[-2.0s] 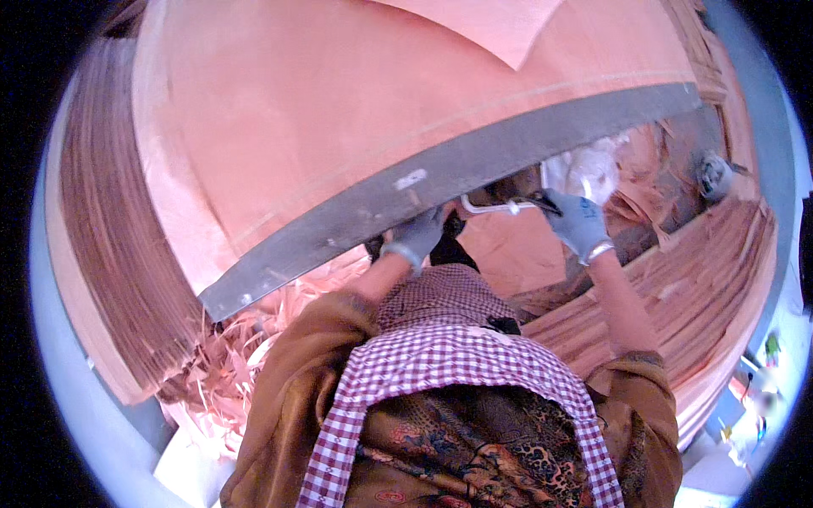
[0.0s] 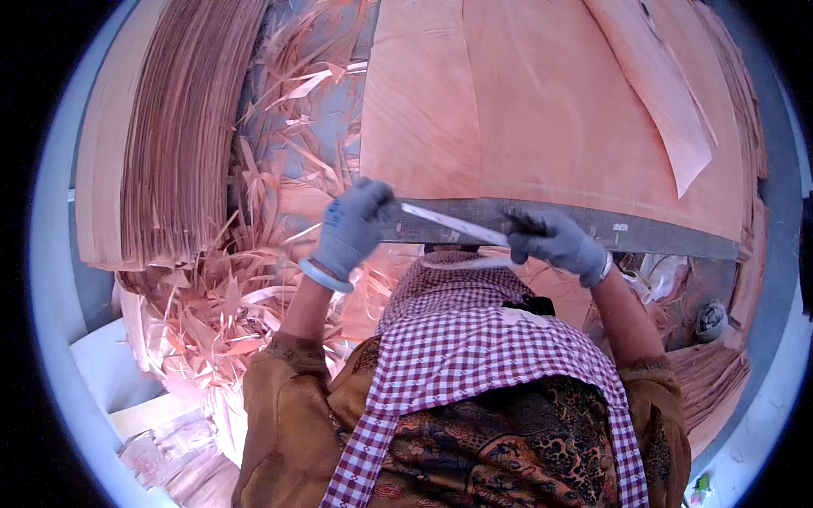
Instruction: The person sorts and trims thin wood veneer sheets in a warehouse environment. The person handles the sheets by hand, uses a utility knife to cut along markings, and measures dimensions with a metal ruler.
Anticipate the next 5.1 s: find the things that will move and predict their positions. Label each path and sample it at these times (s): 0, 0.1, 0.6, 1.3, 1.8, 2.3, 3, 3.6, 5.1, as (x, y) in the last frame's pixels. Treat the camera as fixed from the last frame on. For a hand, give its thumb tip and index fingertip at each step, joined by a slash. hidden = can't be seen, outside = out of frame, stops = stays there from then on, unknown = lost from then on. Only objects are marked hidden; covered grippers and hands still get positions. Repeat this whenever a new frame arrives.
black utility knife: (526, 224) (528, 180) (500, 169) (508, 51) (506, 73) (355, 71) (235, 82) outside (461, 200)
white paper tape strip: (457, 226) (453, 191) (461, 183) (543, 138) (539, 146) (384, 120) (221, 86) outside (442, 184)
left hand: (394, 207)/(387, 203) (377, 186)/(369, 182) (412, 188)/(411, 166) (476, 162)/(478, 126) (491, 101)/(482, 69) (367, 125)/(375, 115) (212, 87)/(215, 86) outside outside
right hand: (516, 242)/(506, 237) (517, 202)/(518, 200) (500, 184)/(517, 182) (503, 68)/(496, 70) (503, 91)/(508, 96) (343, 86)/(348, 74) (232, 90)/(237, 88) outside (444, 181)/(457, 190)

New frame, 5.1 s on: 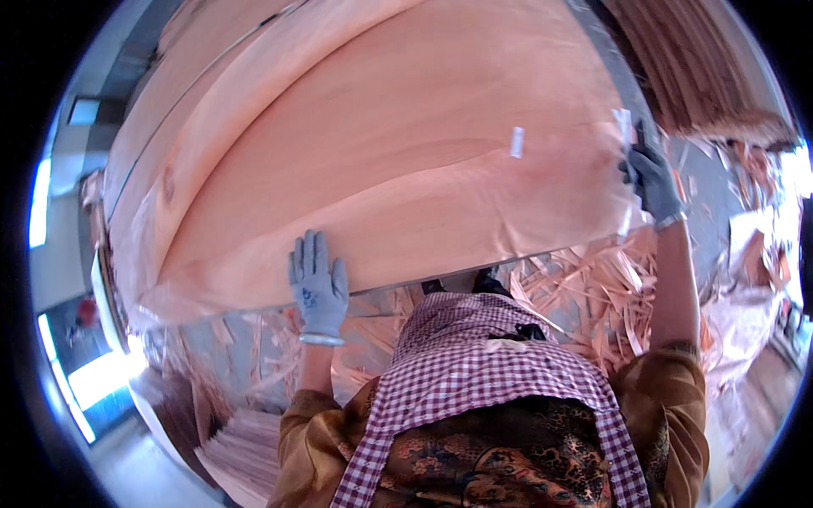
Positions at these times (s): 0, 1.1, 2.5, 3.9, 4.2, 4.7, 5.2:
black utility knife: (640, 140) (408, 174) (262, 242) (200, 264) (178, 263) (147, 229) (168, 276)
white paper tape strip: (629, 159) (425, 238) (279, 283) (211, 292) (190, 286) (164, 252) (178, 303)
left hand: (342, 260)/(323, 235) (379, 213)/(378, 182) (261, 266)/(253, 241) (205, 275)/(201, 258) (198, 285)/(194, 269) (173, 299)/(164, 287) (174, 298)/(168, 285)
right hand: (631, 156)/(625, 146) (408, 199)/(414, 197) (264, 259)/(271, 259) (202, 276)/(208, 277) (180, 276)/(186, 272) (153, 240)/(157, 237) (170, 285)/(174, 284)

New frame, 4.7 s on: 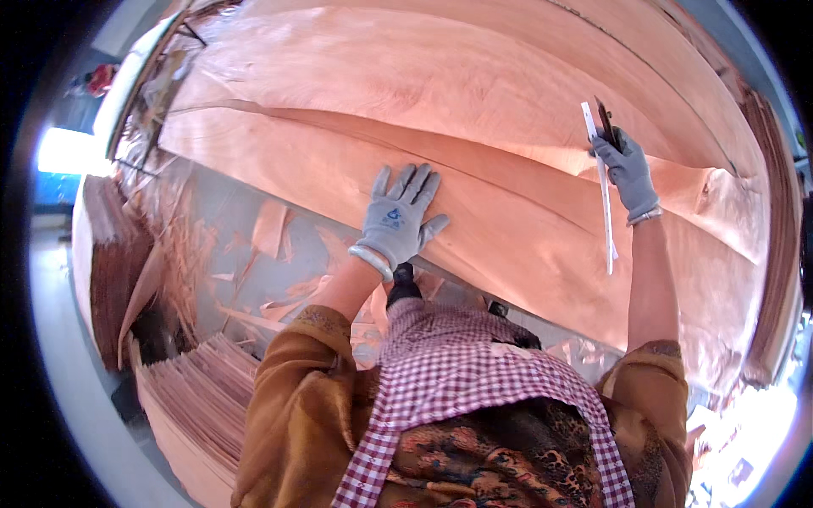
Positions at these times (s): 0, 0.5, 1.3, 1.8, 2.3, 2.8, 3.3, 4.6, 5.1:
black utility knife: (607, 126) (494, 183) (463, 180) (469, 180) (485, 197) (498, 207) (516, 178) (364, 140) (363, 146)
white paper tape strip: (603, 190) (492, 250) (472, 268) (479, 264) (478, 244) (468, 265) (466, 232) (351, 153) hidden
left hand: (442, 216)/(434, 175) (433, 211)/(441, 178) (439, 221)/(449, 177) (436, 218)/(456, 185) (453, 224)/(472, 192) (451, 225)/(475, 188) (441, 220)/(463, 185) (286, 127)/(287, 116) (314, 155)/(330, 129)
right hand: (595, 147)/(590, 146) (482, 198)/(486, 202) (455, 181)/(462, 180) (462, 198)/(467, 201) (471, 211)/(477, 216) (477, 215)/(479, 225) (488, 186)/(492, 186) (348, 153)/(354, 151) (345, 152)/(358, 146)

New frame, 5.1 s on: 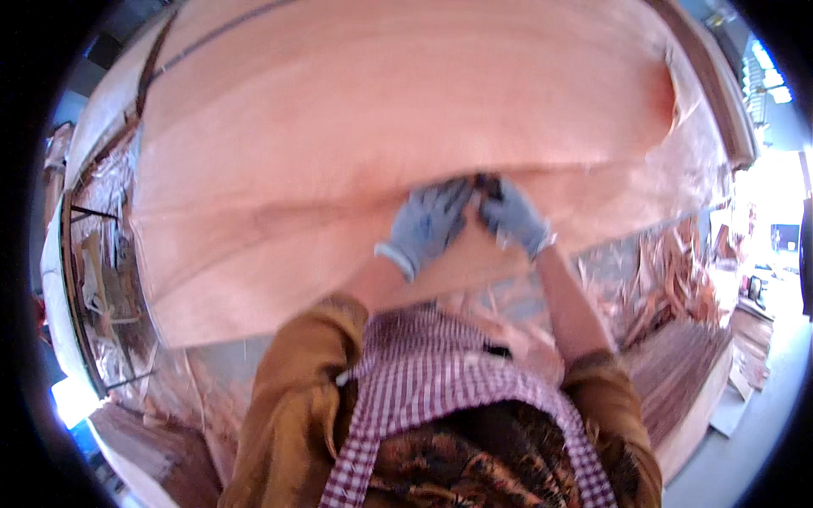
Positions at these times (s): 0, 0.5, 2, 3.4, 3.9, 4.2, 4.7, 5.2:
black utility knife: (489, 187) (462, 228) (364, 213) (239, 253) (232, 243) (233, 243) (214, 296) (184, 281)
white paper tape strip: hidden hidden (372, 251) (236, 270) (229, 260) (249, 284) (210, 308) (179, 285)
left hand: (458, 222)/(463, 188) (458, 214)/(465, 185) (341, 248)/(344, 218) (191, 278)/(190, 264) (199, 282)/(195, 261) (220, 282)/(218, 255) (203, 300)/(200, 264) (169, 292)/(168, 268)
right hand: (479, 201)/(477, 190) (464, 243)/(468, 236) (356, 230)/(371, 234) (233, 272)/(241, 267) (229, 262)/(235, 254) (231, 262)/(243, 261) (208, 308)/(215, 308) (179, 295)/(185, 288)

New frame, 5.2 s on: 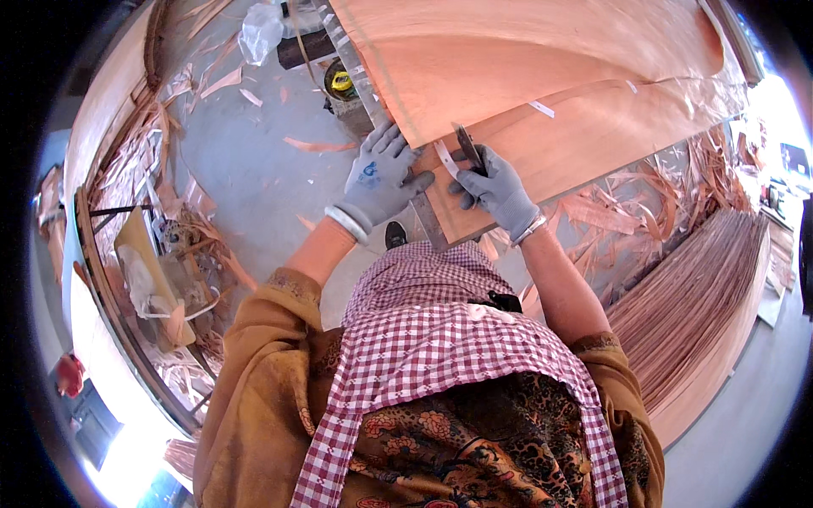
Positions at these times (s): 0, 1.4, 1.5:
black utility knife: (470, 150) (446, 205) (451, 209)
left hand: (428, 177)/(424, 140) (408, 211)/(411, 183) (405, 208)/(409, 181)
right hand: (460, 172)/(460, 164) (434, 219)/(443, 214) (433, 220)/(442, 215)

